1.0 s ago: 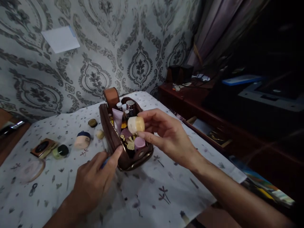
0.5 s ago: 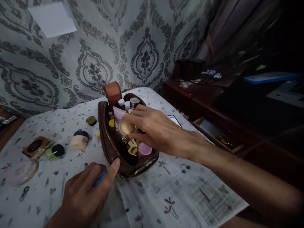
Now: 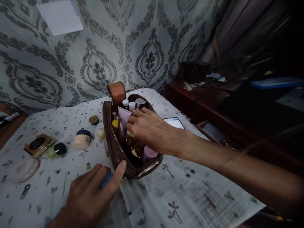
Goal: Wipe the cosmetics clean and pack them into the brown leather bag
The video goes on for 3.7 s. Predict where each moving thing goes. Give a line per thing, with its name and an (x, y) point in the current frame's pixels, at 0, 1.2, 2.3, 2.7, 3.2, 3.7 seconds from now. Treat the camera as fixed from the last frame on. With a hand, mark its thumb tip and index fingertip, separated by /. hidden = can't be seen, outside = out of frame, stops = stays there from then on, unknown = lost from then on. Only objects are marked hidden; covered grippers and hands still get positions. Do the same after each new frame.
small pale yellow jar: (101, 134) (101, 134) (96, 152) (93, 160) (94, 178) (92, 182)
blue cleaning cloth: (106, 180) (106, 181) (81, 190) (73, 193) (77, 200) (79, 201)
left hand: (103, 176)/(124, 162) (106, 177)/(124, 162) (98, 139)/(101, 134) (80, 168)/(87, 159) (85, 186)/(91, 173) (87, 183)/(86, 181)
right hand: (136, 131)/(132, 131) (134, 139)/(135, 144) (102, 212)/(87, 216) (88, 178)/(94, 153) (81, 194)/(87, 179) (84, 194)/(86, 185)

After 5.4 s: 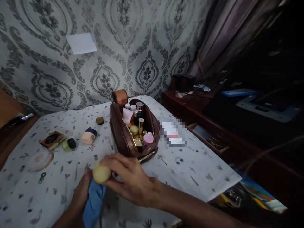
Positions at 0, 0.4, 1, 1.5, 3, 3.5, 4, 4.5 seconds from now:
small pale yellow jar: (102, 174) (141, 129) (137, 135) stops
peach jar with navy lid: (89, 136) (89, 136) (89, 136) (89, 136) (100, 159) (96, 163) (95, 165) (97, 160)
blue cleaning cloth: hidden (103, 193) (107, 192) (102, 188) (83, 175) (79, 178) (80, 178) (84, 171)
right hand: (102, 182)/(99, 165) (141, 132)/(137, 121) (140, 131)/(138, 131) (130, 144)/(129, 151) (90, 170)/(98, 152) (86, 179)/(90, 159) (86, 181)/(91, 159) (88, 176)/(94, 155)

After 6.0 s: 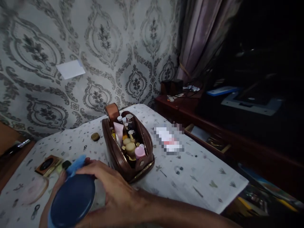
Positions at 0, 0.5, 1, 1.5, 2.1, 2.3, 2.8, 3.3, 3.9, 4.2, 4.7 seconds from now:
peach jar with navy lid: (73, 200) (123, 131) (124, 110) (116, 121) hidden hidden hidden hidden hidden hidden hidden
blue cleaning cloth: hidden (106, 165) (104, 155) (102, 148) (102, 148) (101, 148) (101, 149) (102, 148) (102, 153) (76, 171) (67, 180)
right hand: outside/(72, 175) (117, 142)/(121, 115) (121, 115)/(124, 101) (120, 127)/(115, 120) (114, 124)/(112, 120) (114, 125)/(112, 121) (111, 125)/(110, 124) (118, 128)/(114, 124) (116, 125)/(114, 126) (120, 122)/(114, 121) (78, 190)/(76, 192)

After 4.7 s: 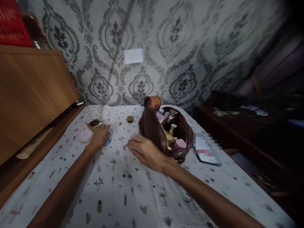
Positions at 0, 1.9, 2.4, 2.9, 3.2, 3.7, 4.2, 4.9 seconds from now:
green jar with dark lid: hidden (138, 151) (142, 148) (138, 149) (135, 146) (135, 143) (141, 142) (230, 135)
blue cleaning cloth: (107, 140) (122, 152) (127, 149) (120, 144) (123, 143) (125, 146) (126, 149) (160, 126)
left hand: (109, 133)/(110, 127) (123, 137)/(123, 140) (132, 152)/(128, 140) (122, 141)/(124, 140) (127, 139)/(127, 138) (124, 141)/(128, 141) (130, 150)/(126, 143) (162, 124)/(166, 119)
right hand: (130, 148)/(126, 149) (124, 163)/(124, 144) (131, 147)/(129, 147) (134, 150)/(129, 148) (128, 155)/(131, 143) (130, 149)/(134, 142) (141, 139)/(134, 143) (179, 155)/(180, 134)

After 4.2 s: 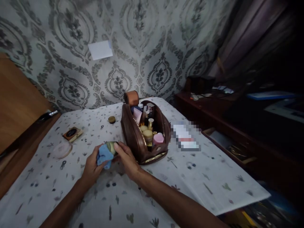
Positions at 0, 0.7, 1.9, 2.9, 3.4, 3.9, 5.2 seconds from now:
green jar with dark lid: (111, 148) (148, 146) (145, 154) hidden hidden hidden hidden
small black and gold jar: (112, 119) (112, 119) (112, 119) (112, 119) (112, 119) (112, 119) (109, 146)
blue cleaning cloth: (105, 156) (131, 126) (137, 122) (131, 122) (129, 123) (101, 124) (108, 148)
left hand: (108, 157)/(105, 149) (132, 123)/(137, 116) (131, 122)/(138, 115) (129, 122)/(134, 117) (129, 122)/(135, 115) (105, 119)/(105, 119) (111, 143)/(107, 145)
right hand: (115, 143)/(111, 148) (145, 158)/(146, 133) (144, 166)/(140, 143) (143, 117)/(139, 112) (144, 114)/(142, 113) (144, 111)/(143, 116) (116, 149)/(114, 141)

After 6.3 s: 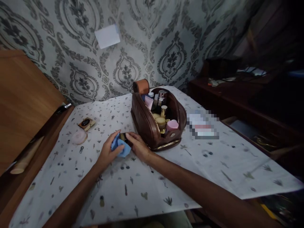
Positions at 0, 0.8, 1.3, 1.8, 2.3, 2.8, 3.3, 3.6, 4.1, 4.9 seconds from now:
small black and gold jar: (123, 137) (120, 143) (123, 141) (121, 143) (121, 145) (121, 149) (123, 152) (125, 148) (178, 99) (140, 100)
blue cleaning cloth: (121, 147) (112, 151) (112, 152) (115, 154) (119, 157) (116, 160) (114, 158) (119, 159) (149, 121) (141, 123)
left hand: (122, 143)/(120, 131) (110, 141)/(112, 143) (111, 143)/(114, 139) (119, 147)/(118, 141) (120, 149)/(121, 142) (119, 150)/(121, 146) (114, 140)/(115, 137) (120, 129)/(122, 130) (149, 105)/(153, 103) (142, 108)/(150, 106)
right hand: (125, 134)/(123, 136) (117, 154)/(119, 142) (117, 150)/(123, 141) (118, 155)/(122, 141) (119, 157)/(123, 147) (118, 158)/(121, 149) (120, 164)/(118, 147) (121, 164)/(121, 139) (176, 102)/(183, 81) (147, 103)/(140, 98)

